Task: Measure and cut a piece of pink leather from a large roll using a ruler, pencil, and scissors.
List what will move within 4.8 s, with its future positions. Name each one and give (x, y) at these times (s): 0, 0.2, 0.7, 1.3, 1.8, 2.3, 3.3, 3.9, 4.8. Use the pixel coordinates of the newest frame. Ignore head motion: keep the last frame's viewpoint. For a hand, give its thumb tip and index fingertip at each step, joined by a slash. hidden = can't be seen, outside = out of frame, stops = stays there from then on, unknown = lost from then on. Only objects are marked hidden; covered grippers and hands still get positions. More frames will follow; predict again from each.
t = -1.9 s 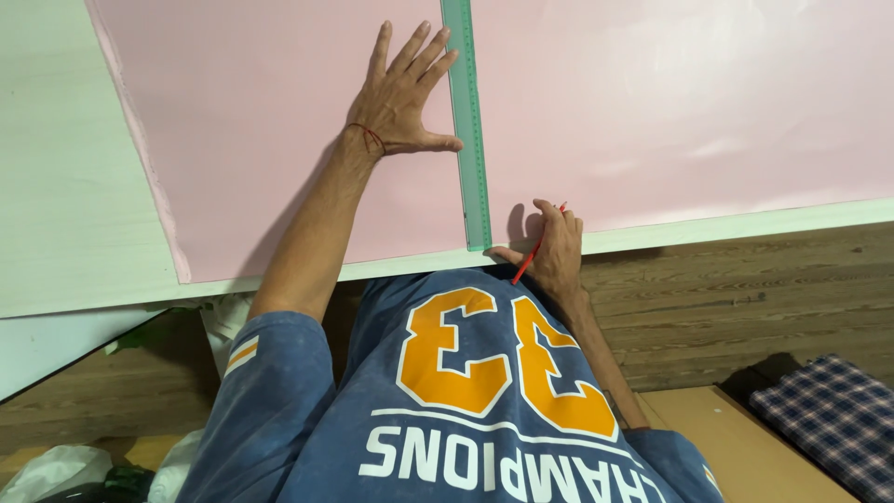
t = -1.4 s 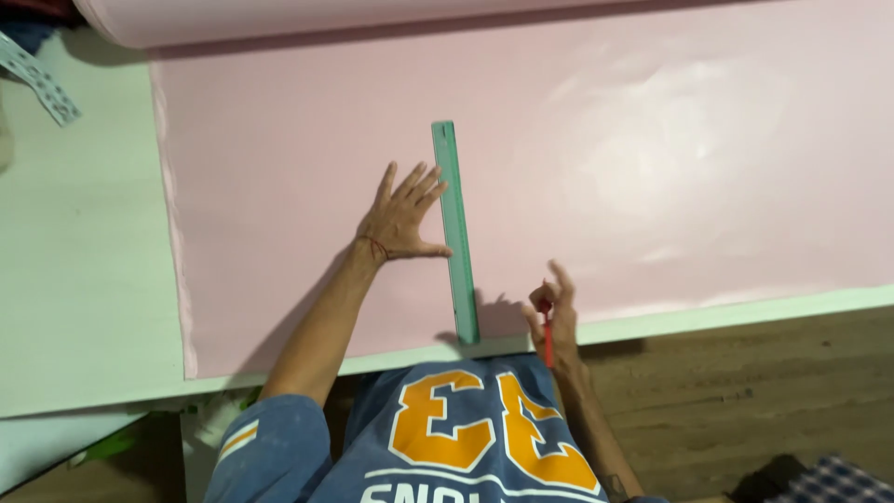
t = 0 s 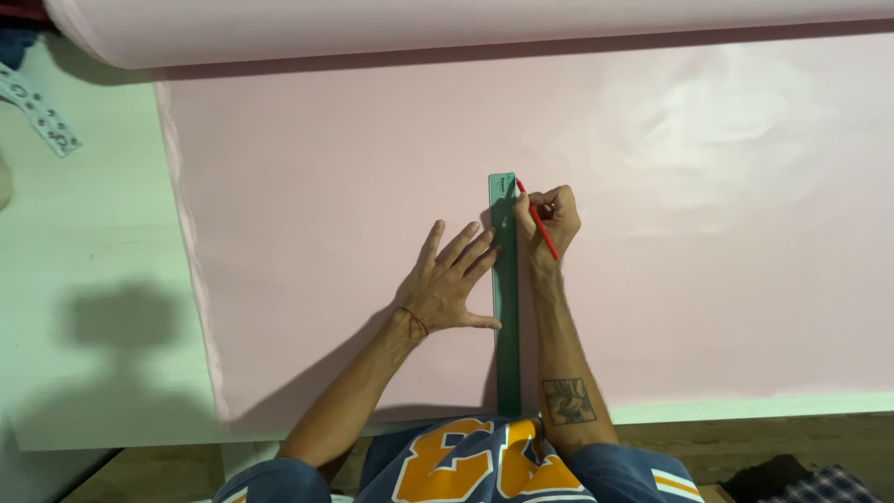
green plastic ruler: (506, 293) (506, 288) (503, 282) (500, 287) (505, 317) (483, 316) (405, 397) (447, 391) (477, 333)
red pencil: (538, 219) (538, 218) (534, 217) (530, 220) (582, 282) (603, 420) (722, 479) (638, 473) (564, 444)
left hand: (501, 330)/(497, 247) (502, 327)/(498, 245) (498, 322)/(498, 242) (496, 324)/(493, 245) (495, 345)/(497, 263) (495, 357)/(474, 266) (433, 455)/(389, 382) (456, 416)/(429, 328) (480, 362)/(466, 248)
right hand: (523, 193)/(536, 203) (522, 190)/(534, 201) (521, 189)/(528, 202) (518, 193)/(527, 205) (566, 250)/(579, 254) (585, 382)/(591, 373) (692, 448)/(697, 442) (622, 441)/(611, 426) (506, 462)/(550, 415)

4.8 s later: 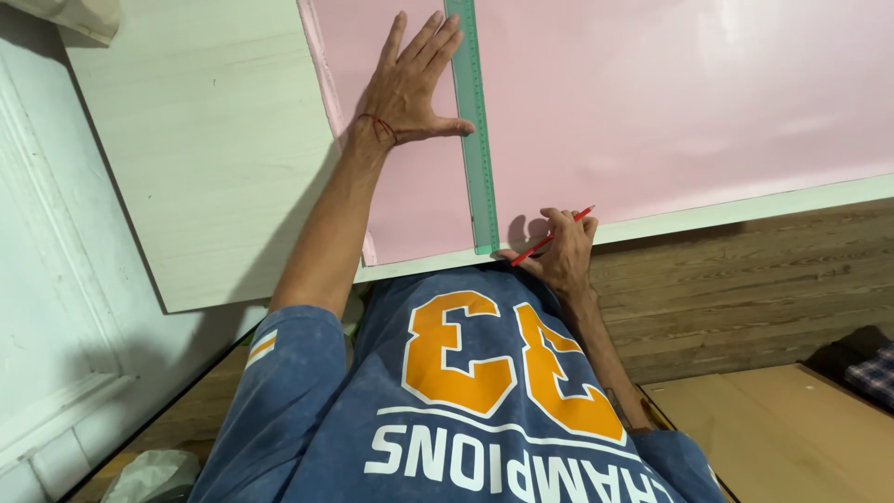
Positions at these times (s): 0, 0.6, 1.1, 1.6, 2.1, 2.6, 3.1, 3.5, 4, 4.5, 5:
green plastic ruler: (472, 119) (470, 113) (468, 113) (453, 159) (440, 165) (432, 156) (430, 151) (430, 153) (429, 159) (417, 184) (400, 248)
red pencil: (552, 236) (554, 233) (552, 234) (570, 254) (474, 70) (467, 85) (461, 81) (460, 81) (488, 77) (566, 245) (564, 308)
left hand: (475, 141)/(460, 32) (477, 136)/(457, 30) (476, 136)/(455, 32) (459, 175)/(435, 84) (445, 180)/(420, 106) (438, 172)/(417, 99) (434, 168)/(415, 96) (432, 170)/(413, 96) (436, 176)/(417, 91) (424, 197)/(392, 115) (387, 244)/(355, 193)
right hand: (498, 256)/(540, 213) (498, 252)/(540, 208) (497, 254)/(542, 209) (553, 229)/(553, 204) (452, 52)/(467, 54) (453, 62)/(467, 72) (449, 56)/(462, 68) (449, 58)/(463, 69) (473, 56)/(486, 69) (554, 218)/(567, 215) (555, 279)/(563, 272)

